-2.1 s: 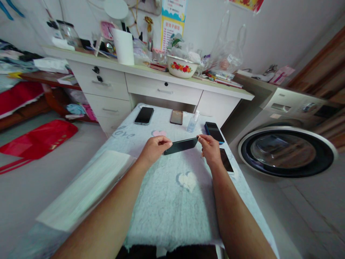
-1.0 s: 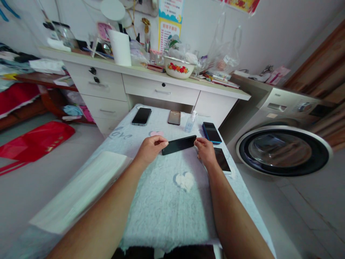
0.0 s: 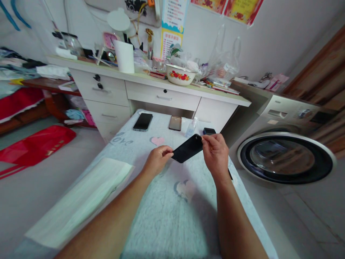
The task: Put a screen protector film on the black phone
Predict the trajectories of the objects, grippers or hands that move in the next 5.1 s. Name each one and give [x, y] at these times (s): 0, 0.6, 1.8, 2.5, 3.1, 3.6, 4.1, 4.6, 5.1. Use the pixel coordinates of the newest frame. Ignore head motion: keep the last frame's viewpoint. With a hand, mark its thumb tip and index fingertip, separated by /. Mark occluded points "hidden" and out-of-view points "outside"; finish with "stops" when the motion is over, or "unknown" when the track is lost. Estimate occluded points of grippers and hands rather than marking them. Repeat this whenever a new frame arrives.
black smartphone: [187, 148] [181, 148] [182, 145] [182, 145] [184, 144] [183, 144] [174, 143] [178, 145] [174, 143]
left hand: [173, 154]/[174, 154] [171, 156]/[173, 156] [178, 139]/[180, 137] [179, 141]/[180, 138] [178, 141]/[180, 139] [175, 141]/[176, 139] [164, 138]/[165, 137] [168, 141]/[169, 139] [162, 139]/[163, 137]
right hand: [205, 140]/[201, 138] [192, 140]/[186, 138] [192, 138]/[186, 135] [191, 141]/[184, 136] [195, 139]/[189, 134] [196, 137]/[192, 134] [186, 143]/[182, 142] [191, 140]/[186, 137] [186, 142]/[181, 140]

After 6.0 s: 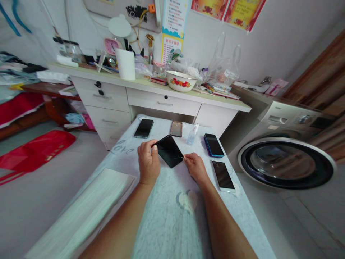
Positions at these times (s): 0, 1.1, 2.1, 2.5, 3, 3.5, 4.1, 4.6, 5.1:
black smartphone: [169, 151] [179, 151] [177, 159] [177, 159] [183, 159] [176, 159] [185, 158] [177, 160] [184, 158]
left hand: [155, 147]/[158, 143] [163, 153]/[164, 151] [166, 161]/[165, 162] [165, 159]/[165, 157] [166, 159]/[167, 159] stops
right hand: [185, 158]/[182, 158] [197, 151]/[195, 151] [191, 153]/[187, 153] [186, 155]/[181, 154] [173, 158]/[168, 159] [180, 157]/[176, 156] [173, 158]/[169, 158] [182, 157]/[177, 156] [174, 159]/[169, 159]

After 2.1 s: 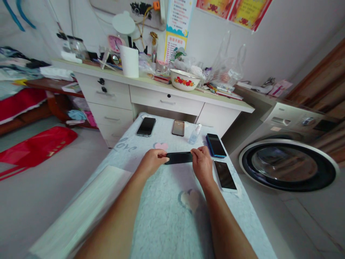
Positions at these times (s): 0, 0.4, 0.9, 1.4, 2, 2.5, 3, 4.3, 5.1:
black smartphone: [180, 158] [180, 158] [186, 158] [179, 158] [187, 158] [180, 159] [187, 157] [181, 158] [177, 158]
right hand: [194, 152]/[189, 152] [188, 155]/[183, 153] [176, 157]/[171, 158] [183, 156]/[178, 155] [176, 157]/[172, 156] [184, 156]/[180, 155] [177, 158]/[172, 158] [190, 155]/[185, 153] [182, 157]/[176, 154]

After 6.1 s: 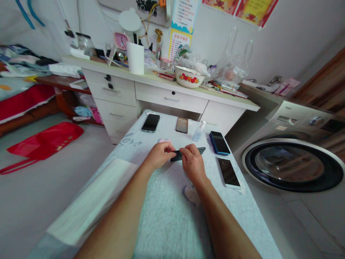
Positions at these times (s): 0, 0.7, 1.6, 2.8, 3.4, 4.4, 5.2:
black smartphone: [188, 153] [185, 154] [189, 153] [189, 153] [193, 153] stops
right hand: [184, 153]/[178, 151] [193, 151]/[187, 150] [180, 153]/[175, 154] [181, 153]/[176, 154] [177, 155]/[173, 154] [177, 155]/[174, 156] [180, 154]/[176, 156]

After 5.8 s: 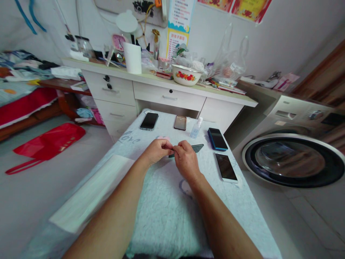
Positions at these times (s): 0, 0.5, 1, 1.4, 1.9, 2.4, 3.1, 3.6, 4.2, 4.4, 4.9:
black smartphone: [191, 149] [185, 151] [191, 149] [181, 152] [187, 150] [180, 151] [182, 151] [186, 150] [187, 150] [190, 149] [180, 152]
right hand: [176, 150]/[172, 151] [181, 149]/[176, 150] [175, 151]/[171, 151] [186, 148]/[181, 148] [179, 150]/[175, 151] [183, 149]/[177, 148] [189, 147]/[184, 147] [178, 150]/[173, 151] [179, 150]/[174, 151] [175, 152]/[170, 149] [185, 149]/[179, 148]

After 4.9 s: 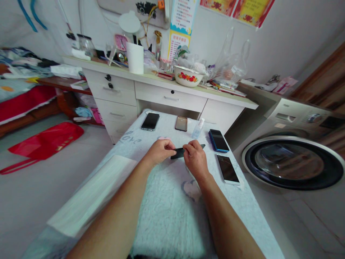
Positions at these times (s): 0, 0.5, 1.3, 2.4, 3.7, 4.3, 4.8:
right hand: [187, 150]/[181, 149] [197, 147]/[192, 145] [182, 150]/[177, 151] [190, 149]/[184, 149] [179, 151]/[174, 152] [180, 151]/[175, 151] [183, 150]/[177, 151]

